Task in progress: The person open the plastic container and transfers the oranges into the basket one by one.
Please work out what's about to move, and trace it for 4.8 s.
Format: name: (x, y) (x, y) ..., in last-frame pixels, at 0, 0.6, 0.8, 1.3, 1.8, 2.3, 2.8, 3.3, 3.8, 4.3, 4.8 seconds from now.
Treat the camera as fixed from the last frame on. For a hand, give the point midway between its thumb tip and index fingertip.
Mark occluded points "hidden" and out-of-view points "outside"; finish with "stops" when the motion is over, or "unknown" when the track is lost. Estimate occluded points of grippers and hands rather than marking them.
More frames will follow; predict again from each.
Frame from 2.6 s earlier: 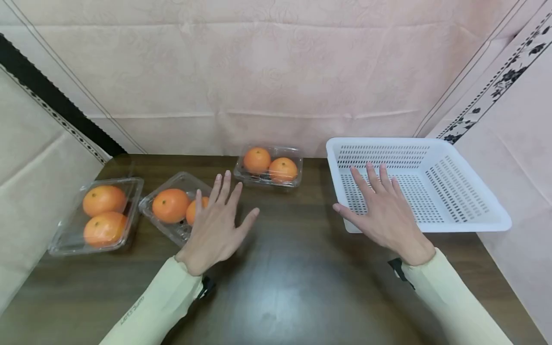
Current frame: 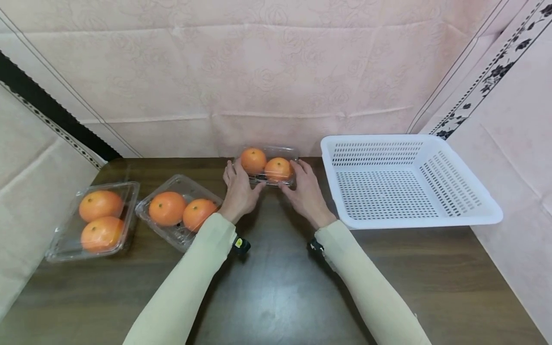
clear plastic clamshell container: (266, 165) (270, 170) (272, 172) (275, 181) (276, 183) (276, 183) (275, 183) (277, 183) (279, 183) (279, 178) (279, 169)
orange: (278, 170) (283, 174) (285, 176) (290, 185) stops
orange: (253, 161) (256, 166) (257, 169) (260, 178) stops
left hand: (251, 170) (253, 176) (254, 179) (253, 186) (251, 191) (250, 196) (248, 201) (249, 199) (251, 198) (252, 201) (248, 194)
right hand: (284, 173) (289, 178) (291, 179) (295, 185) (298, 190) (299, 188) (298, 186) (300, 186) (303, 180) (303, 181) (293, 194)

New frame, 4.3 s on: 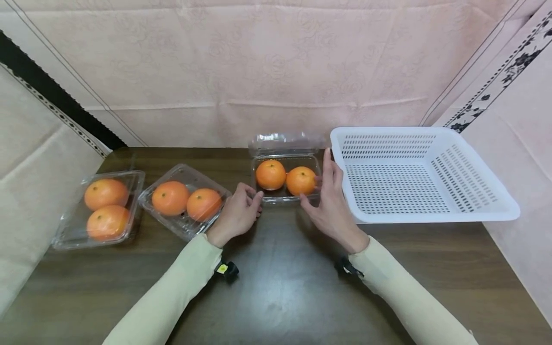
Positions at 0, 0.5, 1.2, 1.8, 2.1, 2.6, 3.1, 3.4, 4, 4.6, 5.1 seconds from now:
orange: (301, 181) (301, 181) (301, 181) (301, 181) (301, 181) (301, 181) (301, 179) (300, 180) (302, 177) (304, 175) (309, 171)
right hand: (311, 174) (300, 187) (301, 188) (297, 174) (294, 177) (296, 177) (295, 183) (295, 182) (296, 179) (299, 179) (305, 176)

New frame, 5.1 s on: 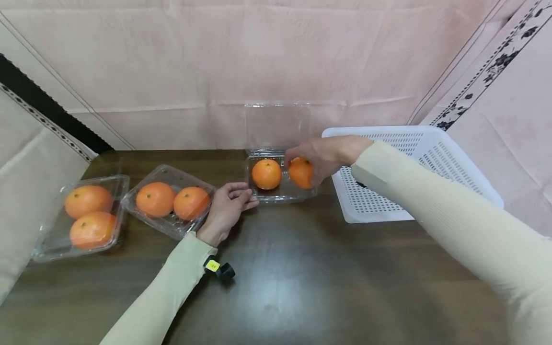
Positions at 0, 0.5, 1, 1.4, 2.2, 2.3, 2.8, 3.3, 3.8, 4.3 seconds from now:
orange: (302, 172) (306, 167) (312, 163) (316, 160) (325, 154) (327, 154) (333, 149) (343, 148) (349, 150) (351, 153)
right hand: (298, 177) (304, 172) (309, 167) (313, 164) (323, 158) (325, 157) (330, 154) (337, 153) (342, 155) (345, 157)

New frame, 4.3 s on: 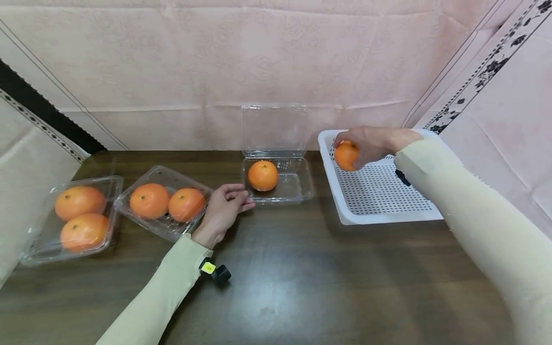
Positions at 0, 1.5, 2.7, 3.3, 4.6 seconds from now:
orange: (348, 155) (345, 167) (352, 165) stops
right hand: (341, 159) (339, 169) (339, 160) (335, 154) (301, 158)

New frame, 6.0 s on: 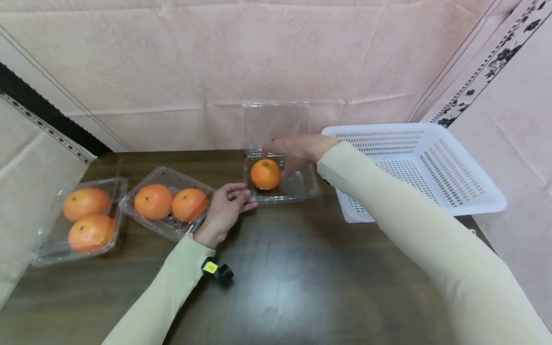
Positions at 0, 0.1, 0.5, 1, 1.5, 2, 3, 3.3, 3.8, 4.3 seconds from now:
orange: (266, 174) (266, 174) (266, 174) (263, 176) (264, 179) (266, 179) (270, 177) (273, 176) (276, 172) (281, 171)
right hand: (271, 170) (269, 172) (263, 176) (258, 180) (259, 183) (262, 184) (266, 180) (269, 180) (271, 178) (276, 176)

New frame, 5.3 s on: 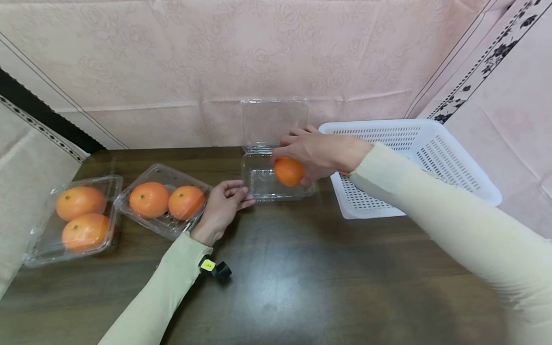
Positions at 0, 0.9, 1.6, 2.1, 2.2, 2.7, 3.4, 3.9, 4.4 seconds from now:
orange: (290, 170) (304, 168) (314, 169) (324, 170) (326, 170) (336, 171) (349, 171) (357, 174) (362, 179)
right hand: (285, 177) (299, 174) (309, 174) (319, 174) (321, 174) (330, 177) (342, 177) (349, 181) (353, 186)

